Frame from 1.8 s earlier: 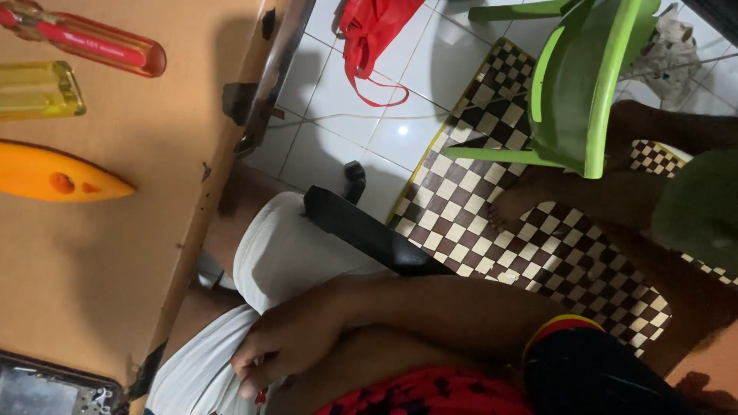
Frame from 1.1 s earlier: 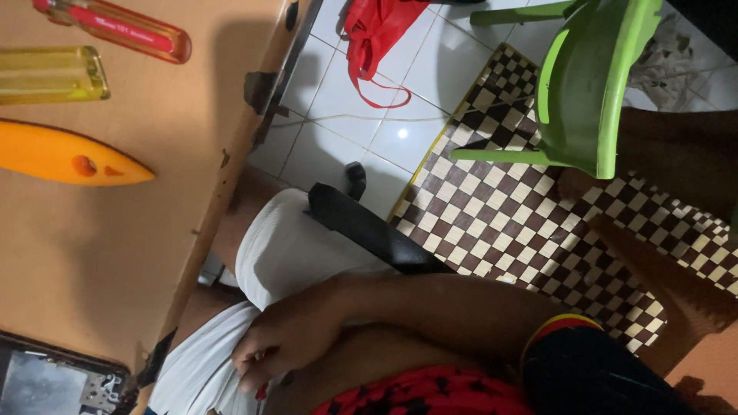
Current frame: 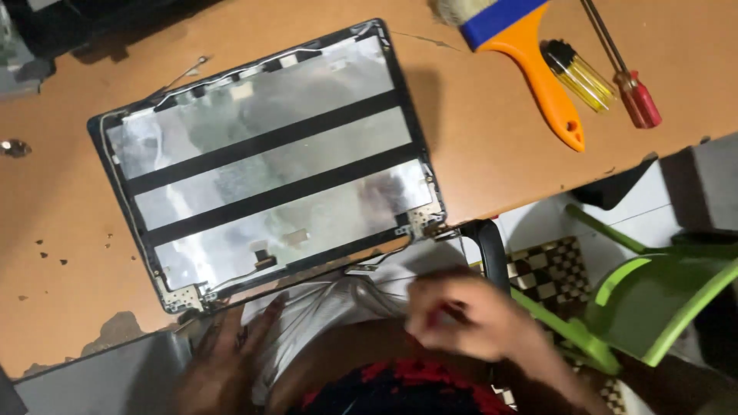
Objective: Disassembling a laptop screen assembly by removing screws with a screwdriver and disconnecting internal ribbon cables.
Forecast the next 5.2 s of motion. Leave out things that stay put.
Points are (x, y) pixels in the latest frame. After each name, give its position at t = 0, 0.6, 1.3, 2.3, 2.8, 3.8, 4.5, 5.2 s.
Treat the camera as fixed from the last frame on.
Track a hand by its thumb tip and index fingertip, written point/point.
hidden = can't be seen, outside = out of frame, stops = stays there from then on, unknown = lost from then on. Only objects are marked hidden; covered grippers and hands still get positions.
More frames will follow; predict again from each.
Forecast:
small red-handled precision screwdriver: (436, 317) (496, 248) (465, 235) (466, 237) (475, 264) (488, 234) (515, 215) (517, 201)
left hand: (261, 374)/(275, 305) (357, 322)/(371, 277) (362, 291)/(371, 253) (354, 291)/(364, 257) (343, 284)/(357, 261) (337, 259)/(348, 253) (363, 244)/(372, 247) (44, 351)/(52, 347)
right hand: (418, 340)/(422, 335) (511, 257)/(510, 243) (465, 244)/(471, 232) (461, 239)/(467, 232) (474, 274)/(479, 248) (486, 232)/(499, 231) (524, 219)/(521, 220) (528, 214)/(523, 201)

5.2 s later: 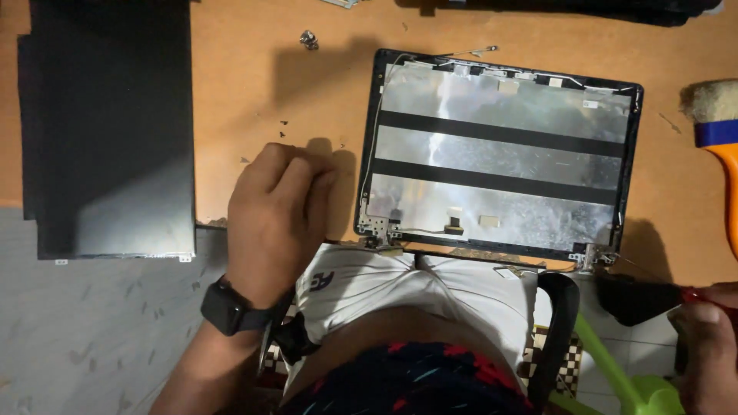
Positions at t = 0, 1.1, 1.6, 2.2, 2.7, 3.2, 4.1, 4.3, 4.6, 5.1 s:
small red-handled precision screwdriver: (690, 294) (677, 304) (695, 301) (696, 294) outside (638, 293) (636, 289) stops
left hand: (326, 171)/(325, 172) (539, 283)/(568, 266) (540, 279)/(570, 265) (542, 281)/(567, 269) (543, 281)/(569, 267) (541, 285)/(568, 269) (543, 284)/(571, 266) (542, 285)/(572, 266) (546, 285)/(574, 264) (547, 279)/(576, 261)
right hand: (701, 309)/(693, 297) (673, 308)/(676, 305) (695, 303)/(703, 301) (697, 295)/(702, 295) (733, 332)/(727, 322) (641, 299)/(635, 298) (636, 291)/(630, 289) (633, 289)/(628, 287) (636, 289)/(632, 290) (636, 285)/(629, 284)

